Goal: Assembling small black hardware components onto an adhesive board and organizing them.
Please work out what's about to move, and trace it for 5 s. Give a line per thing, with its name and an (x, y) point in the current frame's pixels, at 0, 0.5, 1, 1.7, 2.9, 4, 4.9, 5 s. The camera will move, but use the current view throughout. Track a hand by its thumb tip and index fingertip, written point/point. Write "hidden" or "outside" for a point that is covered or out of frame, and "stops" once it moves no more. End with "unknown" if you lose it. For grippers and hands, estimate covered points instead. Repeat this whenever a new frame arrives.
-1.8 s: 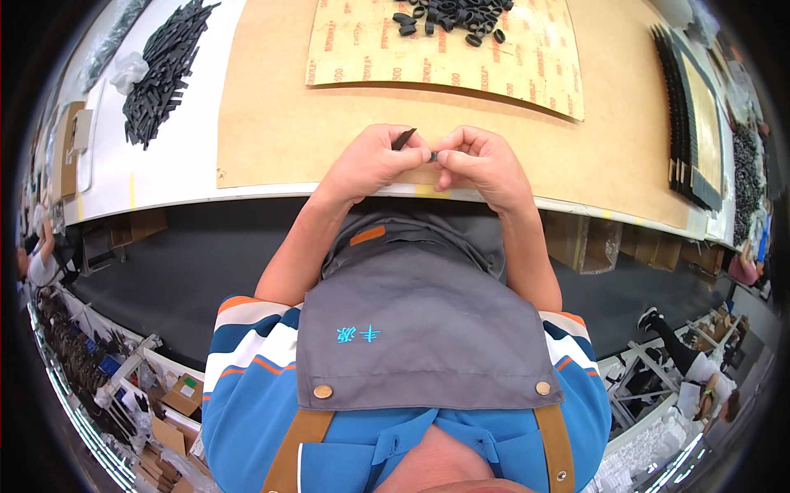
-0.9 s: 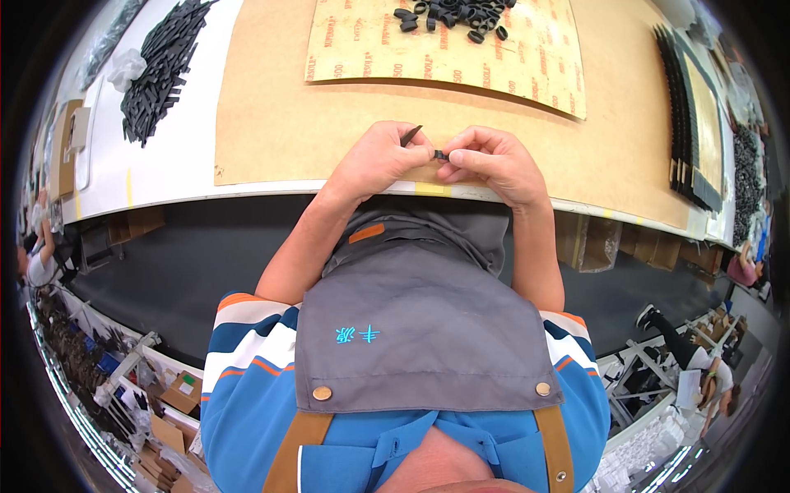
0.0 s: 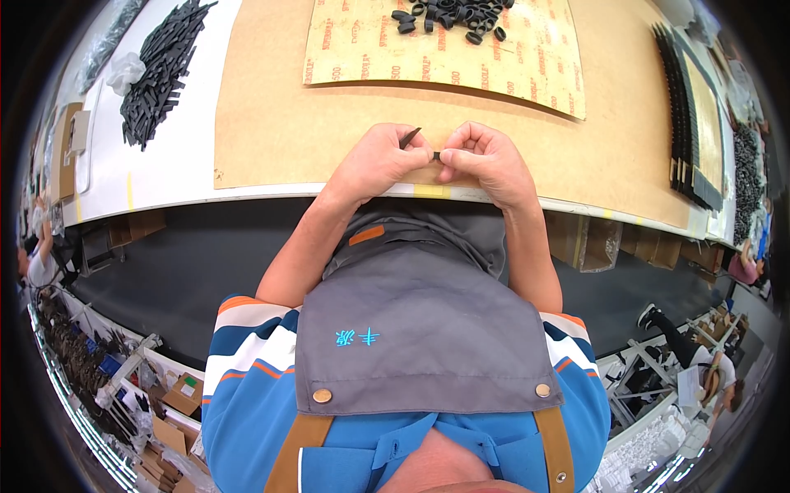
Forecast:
small black loop strip: (410, 137) (410, 138) (396, 147) (381, 134) (431, 144) (434, 160) (431, 154) (432, 154)
small black loop strip: (407, 139) (408, 141) (393, 149) (373, 143) (387, 135) (401, 139) stops
left hand: (430, 153)/(423, 160) (430, 154)/(425, 160) (411, 167)/(406, 173) (378, 108)/(409, 100) (424, 135)/(415, 144) (428, 153)/(419, 163) stops
right hand: (445, 155)/(450, 152) (442, 153)/(447, 151) (423, 166)/(424, 185) (397, 130)/(406, 128) (437, 142)/(437, 144) (446, 157)/(443, 154) (441, 152)/(445, 151) (441, 152)/(446, 151)

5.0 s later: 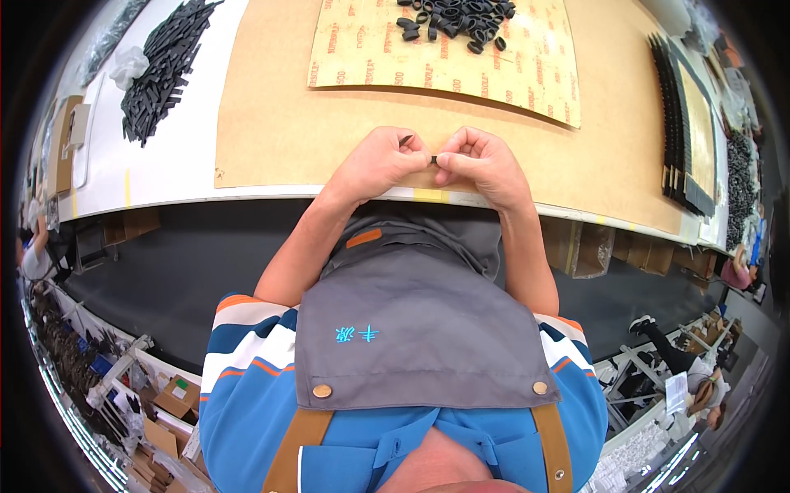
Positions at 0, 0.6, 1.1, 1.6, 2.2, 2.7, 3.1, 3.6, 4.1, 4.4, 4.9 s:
small black loop strip: (405, 139) (401, 139) (388, 140) (374, 142) (416, 137) (427, 147) (433, 151) (434, 145) (433, 163) stops
left hand: (427, 158)/(419, 165) (427, 159)/(420, 165) (416, 171)/(408, 173) (370, 105)/(406, 104) (400, 130)/(420, 133) (430, 153)/(420, 151) (428, 155)/(426, 152) (422, 147)/(431, 147) (434, 171)/(422, 167) (430, 157)/(426, 162) (430, 160)/(426, 165)
right hand: (443, 157)/(447, 157) (450, 151)/(448, 160) (421, 177)/(427, 197) (434, 86)/(446, 81) (434, 136)/(433, 137) (440, 150)/(437, 147) (444, 149)/(444, 151) (448, 143)/(448, 146) (445, 164)/(441, 163) stops

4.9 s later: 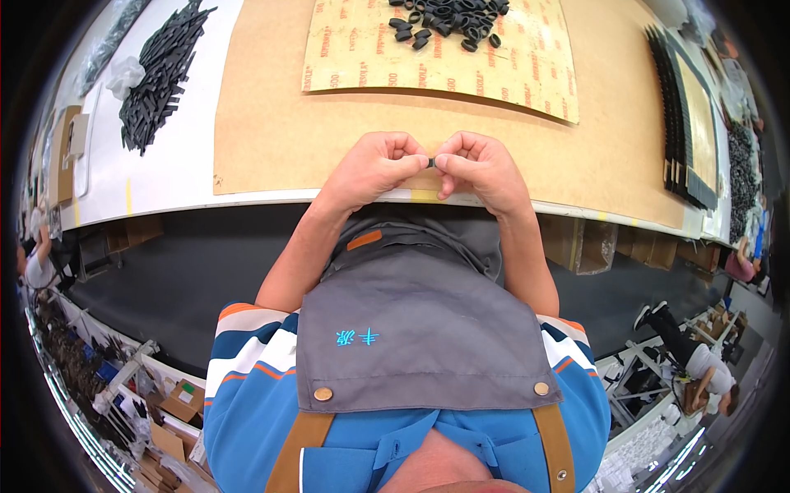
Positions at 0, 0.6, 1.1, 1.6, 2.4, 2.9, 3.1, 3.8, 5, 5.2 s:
yellow adhesive board with red print: (442, 48) (442, 48) (442, 48) (442, 48) (442, 48) (442, 48) (442, 48) (442, 48) (501, 101) (539, 131)
pile of small black loops: (449, 17) (449, 17) (449, 17) (449, 17) (449, 17) (449, 17) (449, 17) (449, 17) (465, 66) (510, 91)
right hand: (441, 160)/(442, 161) (457, 159)/(446, 154) (445, 158)/(447, 157) (443, 160)/(447, 159) (452, 148)/(450, 157) (429, 163)/(431, 185) (424, 163)/(427, 185) (495, 115)/(487, 113) (515, 185)/(515, 158) (528, 223)/(535, 193)

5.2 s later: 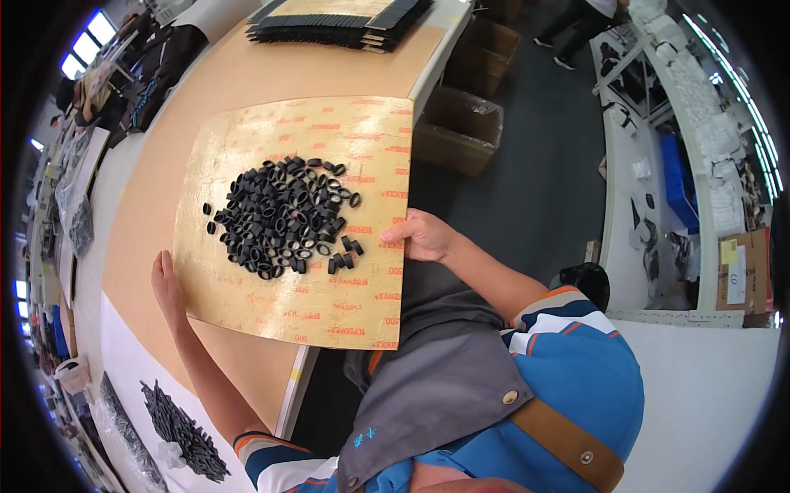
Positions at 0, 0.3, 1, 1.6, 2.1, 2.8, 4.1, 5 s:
yellow adhesive board with red print: (296, 219) (377, 189) (503, 190) (497, 203) (470, 178) (491, 163) (118, 244) (269, 133)
pile of small black loops: (281, 217) (378, 181) (516, 190) (503, 197) (473, 140) hidden hidden hidden
left hand: (165, 254)/(165, 253) (225, 171)/(221, 172) (457, 111)/(451, 104) (462, 155)/(456, 153) (447, 133)/(439, 146) (485, 196)/(477, 186) (152, 344)/(148, 319) (283, 260)/(271, 230)
right hand: (385, 236)/(363, 221) (484, 226)/(464, 204) (559, 280)/(556, 256) (540, 263)/(532, 246) (507, 190)/(500, 184) (502, 184)/(492, 180) (367, 164)/(359, 161) (286, 211)/(270, 198)

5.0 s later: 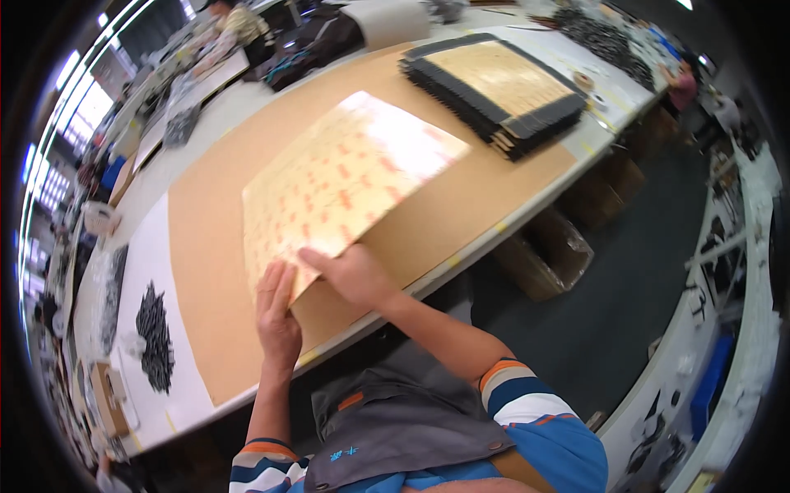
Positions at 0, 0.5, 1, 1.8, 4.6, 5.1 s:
yellow adhesive board with red print: (336, 185) (287, 204) (184, 271) (90, 296) (109, 300) (109, 300)
left hand: (291, 294)/(293, 269) (260, 339)/(266, 318) (153, 360)/(150, 338) (103, 334)/(99, 326) (210, 314)/(213, 308) (273, 271)/(274, 258)
right hand: (304, 271)/(305, 245) (320, 273)/(314, 251) (299, 280)/(282, 251) (238, 312)/(237, 312) (299, 282)/(298, 281) (510, 165)/(505, 164)

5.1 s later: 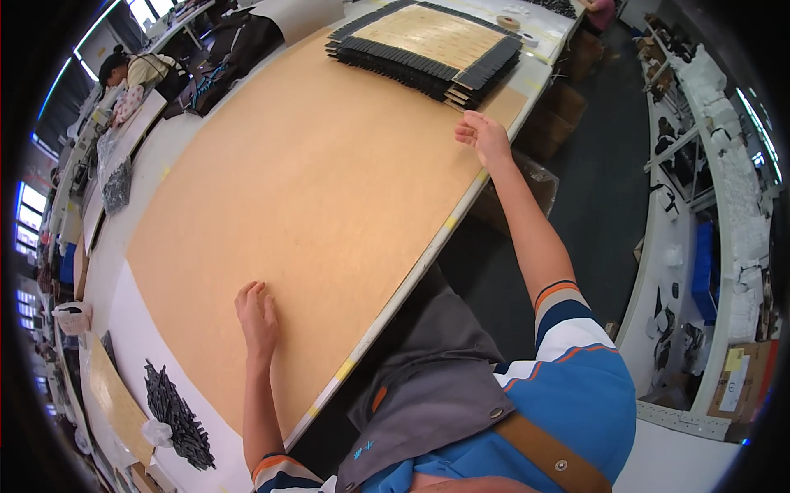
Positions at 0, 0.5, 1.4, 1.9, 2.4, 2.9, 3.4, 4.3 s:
yellow board edged with black strips: (428, 36) (429, 36) (433, 43) (429, 46) (434, 44) (452, 3) outside (231, 251)
left hand: (267, 300)/(263, 287) (272, 153)/(270, 147) (323, 45)/(324, 49) (326, 41)/(329, 43) (332, 36)/(330, 34) outside (166, 43)/(164, 43) (230, 369)/(220, 368)
right hand: (468, 117)/(462, 116) (466, 90)/(458, 92) (472, 77)/(467, 78) (475, 78)/(472, 76) (479, 77)/(477, 72) (509, 36)/(504, 30) outside (344, 202)/(332, 196)

